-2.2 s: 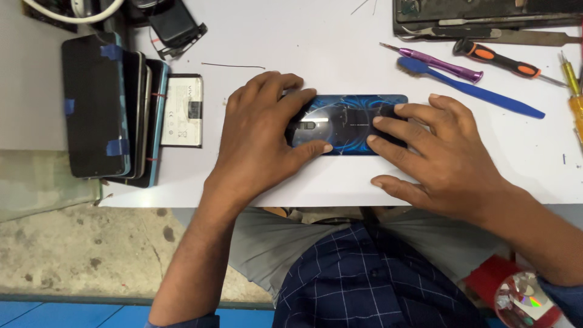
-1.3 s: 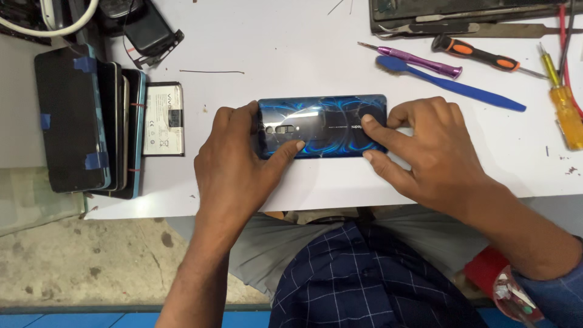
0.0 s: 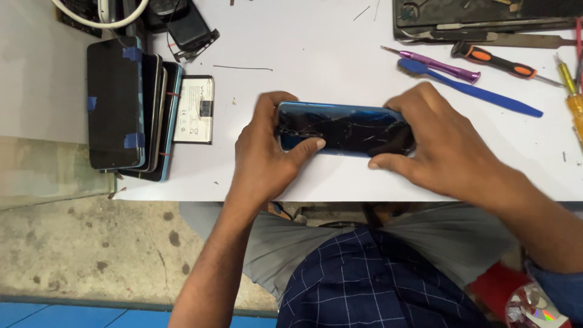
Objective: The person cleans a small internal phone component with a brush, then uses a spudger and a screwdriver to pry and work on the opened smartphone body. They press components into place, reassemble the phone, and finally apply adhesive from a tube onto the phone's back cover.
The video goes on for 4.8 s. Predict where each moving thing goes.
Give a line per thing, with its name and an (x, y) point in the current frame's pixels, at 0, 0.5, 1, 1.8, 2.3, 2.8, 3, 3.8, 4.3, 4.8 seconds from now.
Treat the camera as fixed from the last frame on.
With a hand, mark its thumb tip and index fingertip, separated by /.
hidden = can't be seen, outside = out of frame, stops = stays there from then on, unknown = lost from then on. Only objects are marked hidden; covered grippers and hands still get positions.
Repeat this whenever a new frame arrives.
blue smartphone body: (344, 129) (354, 132) (377, 101) (356, 118) (345, 125) (317, 108) (314, 112) (321, 102) (285, 105) (287, 74)
phone back cover, blue outside and black inside: (344, 129) (354, 131) (377, 99) (358, 115) (346, 122) (349, 106) (351, 99) (357, 72) (384, 67) (418, 41)
left hand: (324, 143)/(296, 108) (319, 134)/(311, 124) (323, 102)/(328, 91) (315, 127)/(299, 103) (310, 143)/(290, 104) (319, 112)/(290, 72) (321, 92)/(297, 73) (321, 71)/(307, 72) (272, 77)/(261, 70) (314, 69)/(296, 26)
right hand: (376, 168)/(393, 113) (381, 148)/(391, 130) (429, 99)/(412, 104) (382, 170)/(399, 92) (371, 173)/(382, 104) (349, 164)/(350, 113) (364, 158)/(352, 119) (404, 114)/(394, 89) (434, 100)/(421, 70) (472, 88)/(463, 61)

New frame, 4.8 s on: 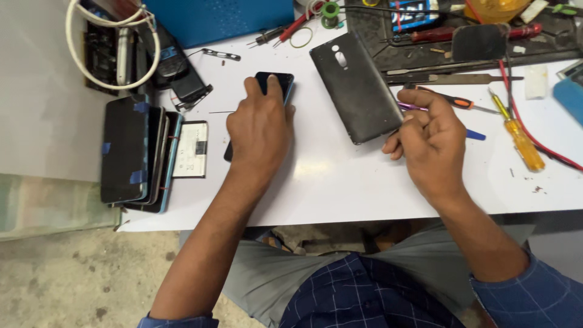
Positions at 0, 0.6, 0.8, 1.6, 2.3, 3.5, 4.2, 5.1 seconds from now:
blue smartphone body: (261, 117) (248, 110) stops
phone back cover, blue outside and black inside: (355, 87) (293, 70) (289, 74) (301, 87) (321, 124) stops
blue adhesive tube: (414, 15) (414, 15) (410, 14) outside (385, 92) (402, 127) (411, 123) (410, 132)
small white adhesive cap: hidden hidden hidden outside (352, 114) (330, 136) (318, 54) (318, 54)
left hand: (286, 112)/(270, 80) (270, 39)/(315, 41) (259, 42)/(314, 46) (286, 65)/(325, 75) (344, 124)/(335, 119) (325, 118)/(316, 157) (352, 91)/(350, 89) (370, 135)/(365, 147)
right hand: (410, 120)/(401, 99) (368, 80)/(361, 72) outside outside (399, 84)/(386, 91) (415, 121)/(400, 119) (434, 118)/(413, 117) (432, 128)/(415, 122)

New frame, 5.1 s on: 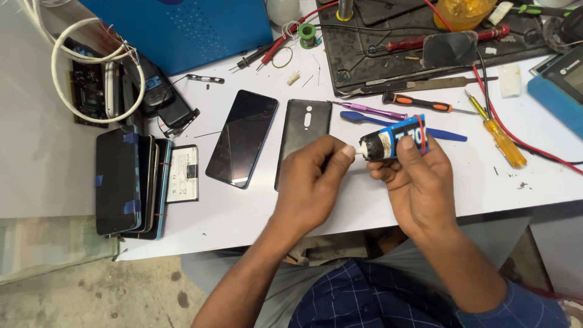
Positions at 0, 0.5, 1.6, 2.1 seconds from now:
phone back cover, blue outside and black inside: (302, 142) (302, 142) (288, 89) outside
blue adhesive tube: (394, 139) (453, 130) (433, 88) outside
left hand: (349, 151)/(346, 162) (274, 112)/(274, 149) (279, 81)/(292, 67) outside
right hand: (407, 139)/(392, 133) (468, 132)/(452, 130) (456, 89)/(430, 85) outside

